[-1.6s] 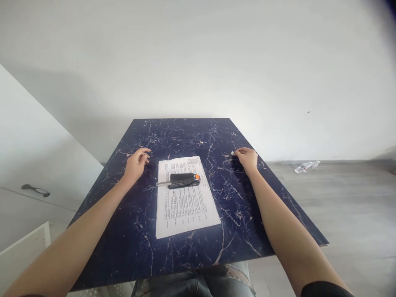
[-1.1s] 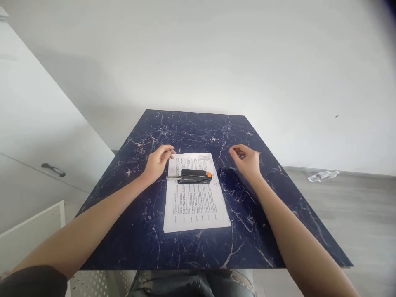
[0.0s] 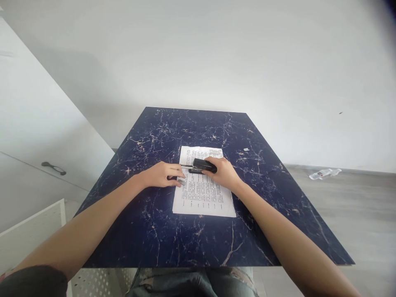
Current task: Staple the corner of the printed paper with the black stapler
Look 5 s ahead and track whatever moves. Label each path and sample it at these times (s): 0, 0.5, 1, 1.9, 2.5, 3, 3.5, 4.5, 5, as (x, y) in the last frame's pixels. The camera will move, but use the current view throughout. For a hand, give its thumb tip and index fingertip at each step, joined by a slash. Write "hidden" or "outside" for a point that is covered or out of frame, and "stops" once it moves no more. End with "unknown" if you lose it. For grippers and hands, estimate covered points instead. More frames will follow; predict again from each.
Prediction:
black stapler with orange button: (203, 167) (203, 166) (202, 167) (202, 166) (202, 166) (202, 166) (201, 166) (195, 172) (210, 176)
printed paper sheets: (203, 181) (203, 181) (203, 181) (203, 181) (203, 181) (203, 181) (203, 181) (203, 181) (218, 185)
long strip of staples: (181, 181) (187, 165) (186, 166) (188, 166) (189, 166) (189, 166) hidden hidden hidden
left hand: (181, 183)/(184, 181) (184, 167)/(186, 165) (185, 167)/(187, 166) (183, 162)/(185, 161) (186, 166)/(188, 166) (186, 167)/(188, 166) (183, 168)/(187, 166) (184, 171)/(190, 167) (178, 159)/(180, 156)
right hand: (205, 171)/(203, 164) (205, 170)/(204, 165) (205, 170)/(203, 164) (205, 170)/(203, 165) (205, 171)/(204, 165) (205, 171)/(204, 165) (205, 171)/(204, 165) (196, 177)/(194, 169) (216, 183)/(216, 179)

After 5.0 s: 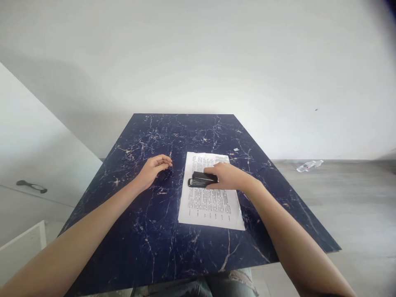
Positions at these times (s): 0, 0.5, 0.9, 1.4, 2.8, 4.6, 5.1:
black stapler with orange button: (204, 180) (234, 183) (238, 183) (238, 183) (217, 180) (140, 198) (140, 198)
printed paper sheets: (210, 189) (239, 191) (242, 190) (242, 190) (222, 186) (144, 207) (144, 207)
short strip of staples: (236, 149) (236, 149) (236, 149) (236, 149) (236, 149) hidden (141, 151)
left hand: (169, 165)/(172, 162) (171, 166)/(173, 164) (167, 163)/(170, 160) (163, 157)/(164, 156) (229, 278)/(238, 270) (218, 282)/(233, 276) unknown
right hand: (209, 186)/(209, 182) (246, 189)/(238, 184) (245, 174)/(235, 169) (257, 151)/(260, 157) (219, 187)/(206, 174) (154, 154)/(151, 146) (133, 149)/(137, 147)

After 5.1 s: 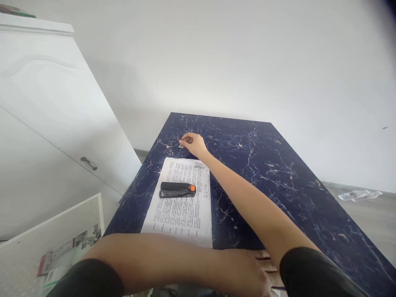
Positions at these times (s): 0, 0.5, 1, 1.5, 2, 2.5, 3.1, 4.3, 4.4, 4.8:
black stapler with orange button: (177, 190) (172, 189) (214, 191) (262, 162) (263, 172) (262, 172) (258, 176) (255, 177) stops
printed paper sheets: (181, 200) (181, 199) (223, 198) (229, 196) (221, 198) (220, 200) (224, 209) (231, 215) stops
right hand: (178, 144)/(180, 142) (177, 196)/(175, 192) (221, 196)/(217, 193) (265, 170)/(261, 165) (268, 175)/(262, 167) (264, 174)/(256, 165) (260, 177)/(252, 169) (255, 173)/(248, 168) stops

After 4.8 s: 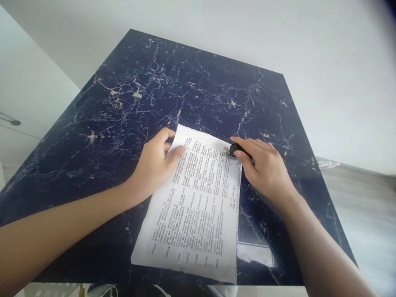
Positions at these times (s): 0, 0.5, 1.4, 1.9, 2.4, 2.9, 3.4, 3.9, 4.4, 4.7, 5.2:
black stapler with orange button: (237, 151) (237, 152) (235, 151) (231, 151) (231, 150) (245, 146) (245, 147) (240, 147) (243, 149) (240, 149) (235, 164)
printed paper sheets: (197, 199) (197, 199) (196, 199) (196, 198) (197, 199) (208, 200) (208, 201) (204, 199) (205, 203) (203, 201) (201, 225)
left hand: (185, 149)/(182, 144) (185, 148)/(182, 145) (185, 149)/(182, 145) (184, 149)/(182, 144) (185, 149)/(182, 144) (186, 152)/(181, 146) (189, 155)/(184, 134) (186, 152)/(195, 148) (195, 163)/(197, 149) (197, 164)/(201, 145) (217, 193)/(231, 175)
right hand: (239, 151)/(231, 141) (239, 150)/(231, 141) (236, 151)/(228, 142) (234, 152)/(223, 145) (232, 153)/(223, 144) (250, 145)/(241, 142) (250, 131)/(245, 148) (238, 138)/(245, 152) (239, 138)/(247, 153) (236, 140)/(242, 155) (228, 153)/(237, 168)

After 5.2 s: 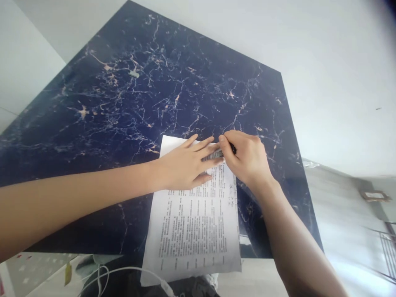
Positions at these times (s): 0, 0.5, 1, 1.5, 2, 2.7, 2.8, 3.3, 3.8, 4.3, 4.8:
black stapler with orange button: (230, 149) (232, 148) (242, 146) (247, 145) (248, 144) (245, 142) (247, 141) (261, 145) (254, 143) (257, 140) (206, 144)
printed paper sheets: (194, 205) (194, 205) (194, 207) (193, 206) (194, 208) (190, 207) (191, 201) (196, 192) (198, 183) (199, 181) (203, 180)
left hand: (210, 177)/(225, 161) (210, 177)/(226, 160) (210, 176)/(222, 160) (210, 176)/(219, 159) (209, 176)/(222, 158) (232, 177)/(232, 144) (231, 174)/(235, 144) (211, 152)/(215, 149) (190, 153)/(204, 142) (196, 154)/(202, 141) (197, 162)/(202, 121)
right hand: (224, 138)/(231, 154) (228, 137)/(237, 152) (236, 135)/(245, 150) (241, 135)/(250, 150) (248, 133)/(257, 146) (251, 130)/(250, 144) (251, 131)/(250, 144) (270, 120)/(267, 143) (263, 124)/(259, 145) (258, 147)/(258, 140) (210, 148)/(201, 128)

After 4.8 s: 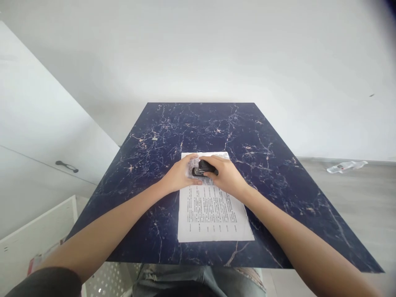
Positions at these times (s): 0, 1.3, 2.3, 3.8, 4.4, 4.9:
black stapler with orange button: (205, 169) (206, 171) (206, 169) (213, 159) (206, 180) (204, 180)
long strip of staples: hidden hidden hidden (179, 155) (180, 171) (193, 188)
left hand: (203, 183)/(199, 155) (194, 179)/(198, 165) (193, 174)/(192, 161) (175, 151)/(183, 156) (176, 173)/(190, 179) (194, 197)/(198, 200)
right hand: (207, 171)/(198, 160) (225, 172)/(219, 165) (216, 171)/(212, 167) (221, 164)/(217, 157) (210, 184)/(208, 179) (208, 190)/(205, 170)

